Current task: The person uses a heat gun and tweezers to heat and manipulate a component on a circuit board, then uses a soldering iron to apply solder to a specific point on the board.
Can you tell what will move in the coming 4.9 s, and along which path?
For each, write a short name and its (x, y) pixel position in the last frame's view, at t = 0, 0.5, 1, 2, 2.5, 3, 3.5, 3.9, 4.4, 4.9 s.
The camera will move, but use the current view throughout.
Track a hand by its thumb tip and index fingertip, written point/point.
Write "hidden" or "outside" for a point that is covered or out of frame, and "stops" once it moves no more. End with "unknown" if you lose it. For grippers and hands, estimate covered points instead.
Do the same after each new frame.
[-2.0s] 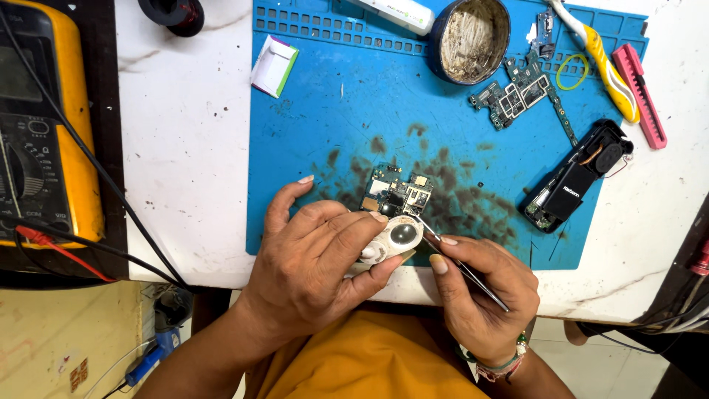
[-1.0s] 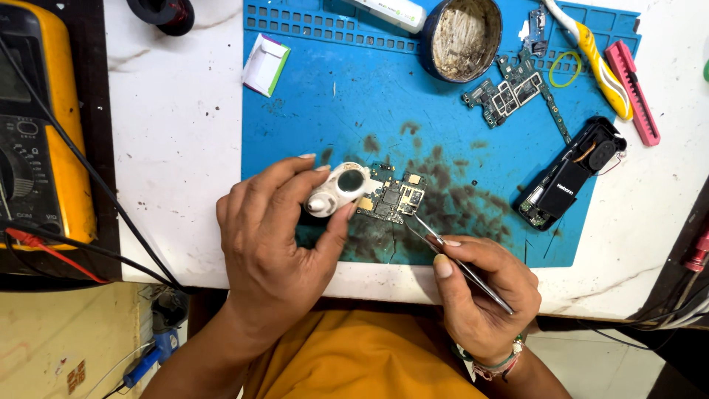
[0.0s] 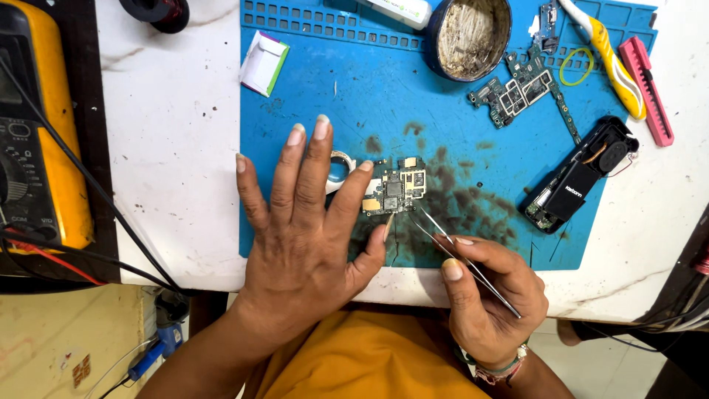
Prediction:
curved metal tweezers: (468, 264) (464, 258) (455, 257) stops
left hand: (383, 229)/(366, 170) (377, 228)/(367, 204) (372, 232)/(369, 208) stops
right hand: (456, 260)/(467, 243) (455, 259)/(463, 238) (446, 257)/(454, 236) (446, 256)/(453, 238) (445, 255)/(453, 237) (441, 255)/(449, 237) (439, 257)/(446, 238) (446, 256)/(453, 237) stops

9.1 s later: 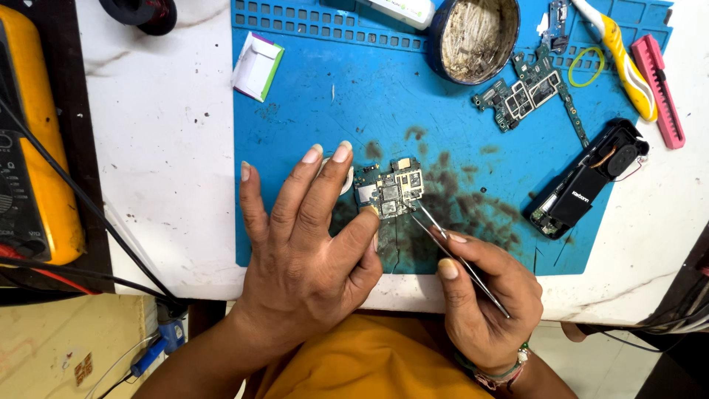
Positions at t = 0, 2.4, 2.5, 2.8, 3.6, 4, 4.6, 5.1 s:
curved metal tweezers: (461, 262) (473, 189) stops
small phone circuit board with shielded chips: (390, 188) (382, 196) (383, 195) (390, 210) (389, 203) stops
green soldering iron: hidden hidden hidden (552, 304) (473, 300) (471, 300) (470, 302) (501, 305)
left hand: (375, 240)/(369, 219) (371, 238)/(361, 167) (370, 239)/(362, 165) (373, 248)/(369, 179) (376, 248)/(371, 234) stops
right hand: (447, 260)/(456, 239) outside outside (535, 276)/(546, 264) (445, 272)/(457, 269) (442, 271)/(455, 269) (439, 273)/(453, 272) (466, 274)/(485, 267)

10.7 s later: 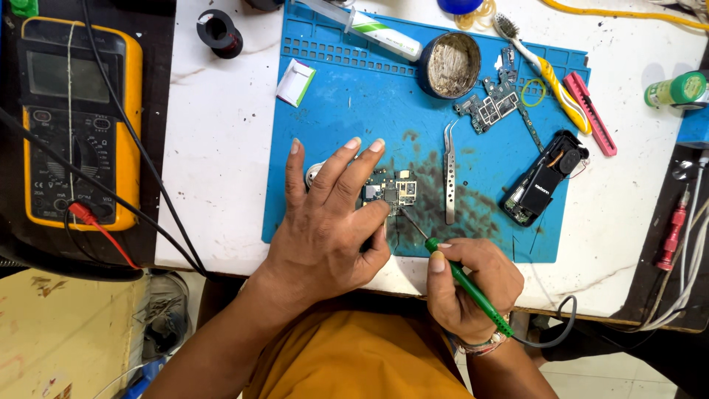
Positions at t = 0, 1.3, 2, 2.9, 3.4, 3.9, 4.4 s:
small phone circuit board with shielded chips: hidden (370, 294) (372, 270) (388, 200) (389, 194) stops
green soldering iron: (458, 274) (427, 348) (439, 340) (457, 283) stops
right hand: (439, 248)/(450, 249) (407, 327)/(410, 326) (414, 311)/(417, 309) (441, 259)/(449, 260) stops

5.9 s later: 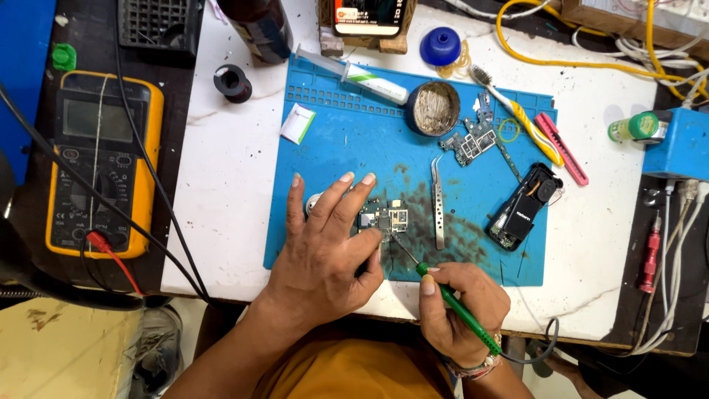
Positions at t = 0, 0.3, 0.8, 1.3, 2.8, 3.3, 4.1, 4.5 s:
left hand: (377, 253)/(371, 243) (378, 253)/(370, 244) (379, 253)/(371, 244) (377, 254)/(370, 244) (390, 172)/(381, 112) (371, 246)/(368, 227) (376, 255)/(371, 239) (376, 254)/(370, 240)

